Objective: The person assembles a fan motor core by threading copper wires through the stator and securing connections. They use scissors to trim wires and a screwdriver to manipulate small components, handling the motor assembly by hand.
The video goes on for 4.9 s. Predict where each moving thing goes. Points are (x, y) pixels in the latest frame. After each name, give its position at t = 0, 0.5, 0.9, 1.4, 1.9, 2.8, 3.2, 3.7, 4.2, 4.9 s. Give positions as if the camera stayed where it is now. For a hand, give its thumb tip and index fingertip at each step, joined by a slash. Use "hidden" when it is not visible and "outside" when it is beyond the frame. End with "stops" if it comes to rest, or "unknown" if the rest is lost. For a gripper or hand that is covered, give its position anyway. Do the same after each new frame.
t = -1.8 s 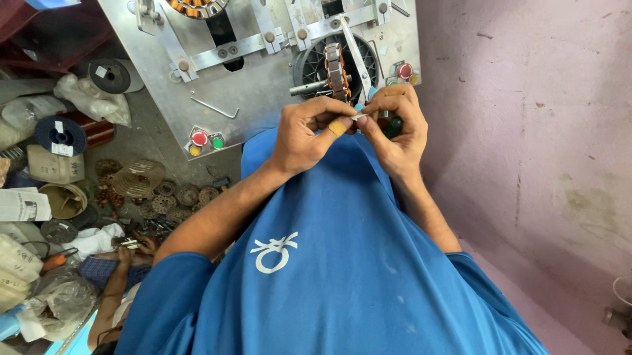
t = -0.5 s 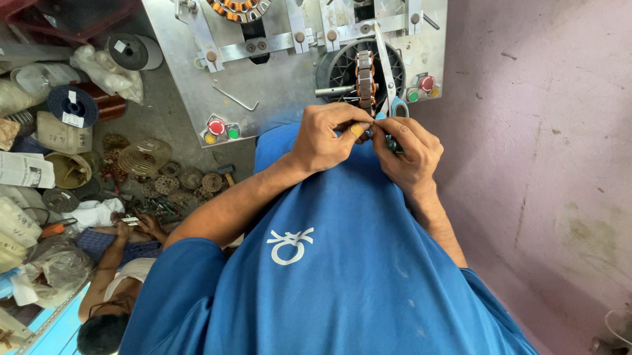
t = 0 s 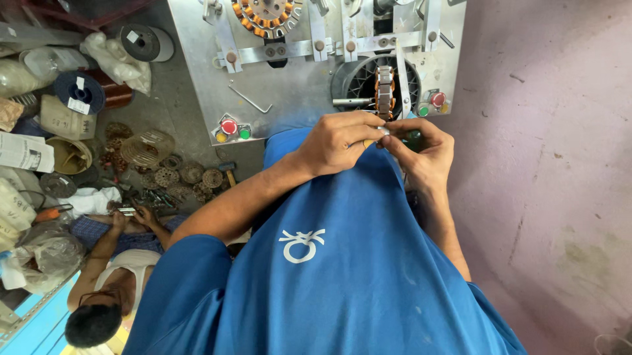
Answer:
copper-wound stator with dark hub: (384, 92) (384, 92) (384, 92) (384, 92) (384, 92) (384, 92) (373, 104) stops
copper-wound stator with silver hub: (268, 10) (255, 9) outside outside outside outside stops
green-handled screwdriver: (412, 137) (413, 144) (413, 144) (416, 145) (415, 146) (420, 141) (411, 134) (397, 134) (391, 130) (413, 103)
small white insulation paper: (383, 131) (388, 128) (389, 128) (394, 127) (395, 128) (399, 122) (387, 113) (385, 112) (385, 111) hidden
left hand: (377, 137)/(381, 131) (276, 15)/(263, 9) outside (278, 29)/(216, 7) outside (328, 84)/(317, 55) (362, 113)/(388, 87) (368, 118)/(386, 99) (370, 113)/(385, 97) (370, 124)/(391, 76)
right hand: (384, 135)/(390, 124) (388, 135)/(398, 124) (391, 135)/(400, 126) (395, 133)/(403, 123) (396, 134)/(404, 125) (398, 128)/(407, 119) (388, 119)/(395, 113) (386, 116)/(391, 113) (384, 116)/(387, 107) (385, 114)/(392, 105)

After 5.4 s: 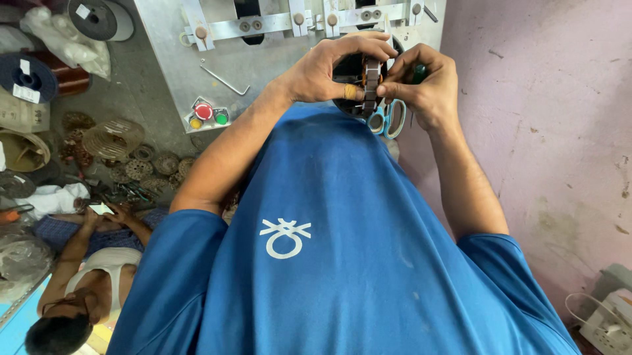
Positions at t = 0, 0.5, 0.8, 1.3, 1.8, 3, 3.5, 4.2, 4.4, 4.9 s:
copper-wound stator with dark hub: (371, 83) (384, 72) (384, 72) (384, 72) (392, 78) (412, 80) (405, 83) (412, 78) (411, 80) (422, 81)
green-handled screwdriver: (418, 73) (438, 61) (415, 51) (422, 58) stops
left hand: (365, 101)/(384, 62) (416, 168)/(469, 143) (497, 254)/(565, 250) (374, 82)/(378, 57) (359, 87)/(375, 74) (374, 84)/(386, 87) (374, 88)/(383, 80) (381, 79)/(398, 66) (383, 80)/(399, 67) (393, 76)/(402, 79)
right hand: (377, 85)/(394, 69) (426, 62)/(448, 39) (412, 59)/(431, 41) (418, 85)/(426, 70) (384, 116)/(400, 75) (384, 125)/(412, 95) (392, 115)/(409, 101) (391, 122)/(417, 78) (382, 122)/(409, 81) (381, 115)/(423, 77)

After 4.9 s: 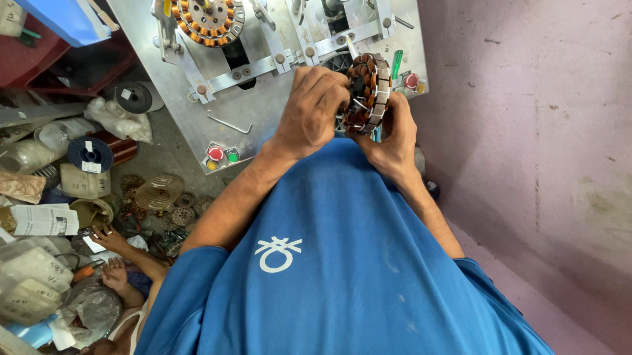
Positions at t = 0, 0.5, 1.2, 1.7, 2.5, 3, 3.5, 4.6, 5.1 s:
copper-wound stator with dark hub: (368, 94) (355, 101) (358, 107) (354, 96) (361, 100) (321, 106) (356, 115) outside outside
blue-handled scissors: (353, 47) (353, 47) (387, 99) (387, 95) (402, 70) (383, 80) hidden outside outside
hollow metal shaft: hidden hidden hidden (357, 100) (357, 99) (277, 96) (336, 106) outside outside
left hand: (337, 97)/(343, 98) (348, 98)/(354, 95) (375, 104)/(371, 102) (334, 103)/(343, 91) (364, 101)/(356, 91) (280, 97)/(300, 92) (359, 109)/(344, 105) (535, 166)/(556, 149) (591, 114)/(617, 97)
right hand: (347, 131)/(373, 89) (354, 130)/(358, 101) (379, 120)/(395, 104) (383, 121)/(387, 104) (384, 89)/(394, 83) (371, 96)/(380, 80) (382, 150)/(396, 86) outside outside

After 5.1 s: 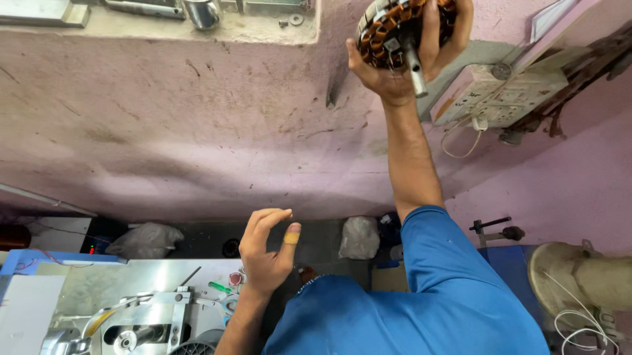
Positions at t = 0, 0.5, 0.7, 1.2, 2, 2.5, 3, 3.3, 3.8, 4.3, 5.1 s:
copper-wound stator with dark hub: (405, 28) (370, 178) (385, 170) (396, 165) (372, 162) (365, 142) (381, 71) (387, 41) (384, 51) (395, 46) (265, 274)
hollow metal shaft: (415, 71) (397, 145) (395, 130) (399, 125) (394, 128) (403, 117) (397, 83) (395, 70) (388, 95) (396, 82) (281, 255)
left hand: (295, 220)/(287, 208) (372, 187)/(353, 158) (386, 183)/(369, 159) (388, 182)/(376, 164) (362, 177)/(374, 149) (344, 162)/(312, 128) (332, 173)/(311, 142) (328, 179)/(307, 150) (332, 183)/(312, 154) (338, 191)/(319, 164) outside
right hand: (352, 44)/(428, 12) (356, 181)/(374, 120) (379, 179)/(385, 122) (374, 180)/(377, 128) (362, 178)/(362, 132) (385, 178)/(369, 106) unknown

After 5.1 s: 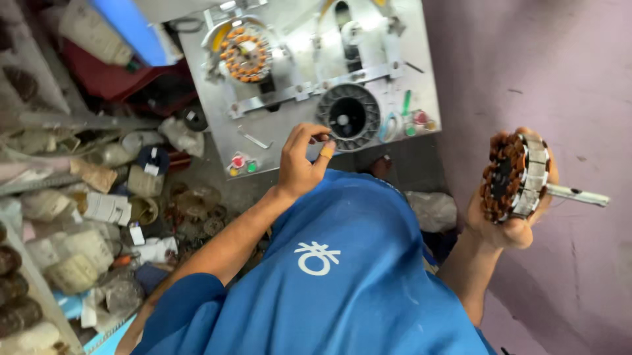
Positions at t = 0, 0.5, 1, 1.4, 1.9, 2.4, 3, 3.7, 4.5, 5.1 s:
copper-wound stator with dark hub: (515, 177) (363, 179) (352, 184) (353, 176) (358, 176) (347, 165) (321, 139) (327, 128) (333, 130) (337, 125)
copper-wound stator with silver hub: (245, 53) (245, 53) (237, 60) (229, 61) (232, 54) (233, 51) (244, 65) stops
hollow metal shaft: (578, 195) (408, 187) (395, 192) (396, 181) (402, 180) (391, 161) (355, 144) (339, 136) (364, 149) (281, 157)
left hand: (331, 142)/(327, 131) (246, 97)/(217, 72) (255, 77)/(216, 39) (259, 92)/(209, 79) (261, 63)/(199, 54) (256, 59)/(198, 54) (296, 136)/(295, 110) (325, 158)/(327, 106) (336, 165)/(336, 99) (280, 154)/(284, 153)
right hand: (515, 226)/(544, 152) (362, 214)/(380, 157) (351, 215)/(369, 161) (353, 206)/(370, 150) (358, 204)/(373, 150) (347, 189)/(358, 131) (304, 159)/(332, 117) (324, 159)/(337, 123) (385, 152)/(387, 149) (289, 178)/(292, 168)

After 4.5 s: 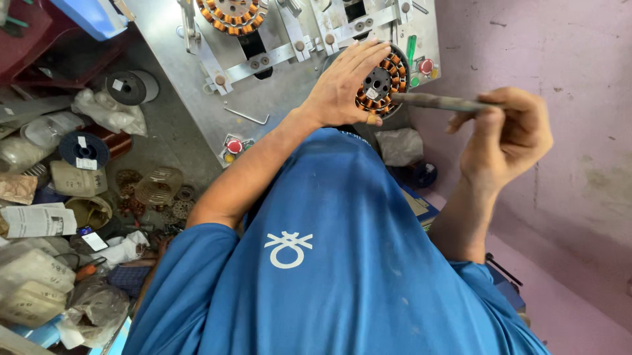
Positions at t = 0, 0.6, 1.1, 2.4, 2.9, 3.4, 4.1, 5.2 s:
copper-wound stator with dark hub: (379, 83) (383, 77) (390, 71) (394, 77) (394, 81) (394, 79) (385, 85) (380, 82)
hollow metal shaft: (442, 103) (301, 118) (282, 89) (259, 96) stops
left hand: (382, 121)/(386, 45) (303, 117)/(304, 115) (281, 88)/(273, 84) (384, 117)/(396, 56) (402, 102)/(414, 66) (386, 111)/(389, 98) (366, 108)/(375, 99) (375, 106)/(378, 100)
right hand: (490, 105)/(484, 101) (330, 143)/(333, 132) (385, 79)/(390, 76) (533, 123)/(535, 124) (476, 187)/(502, 186) (424, 150)/(418, 148) (391, 112)/(383, 104) (392, 107)/(383, 103)

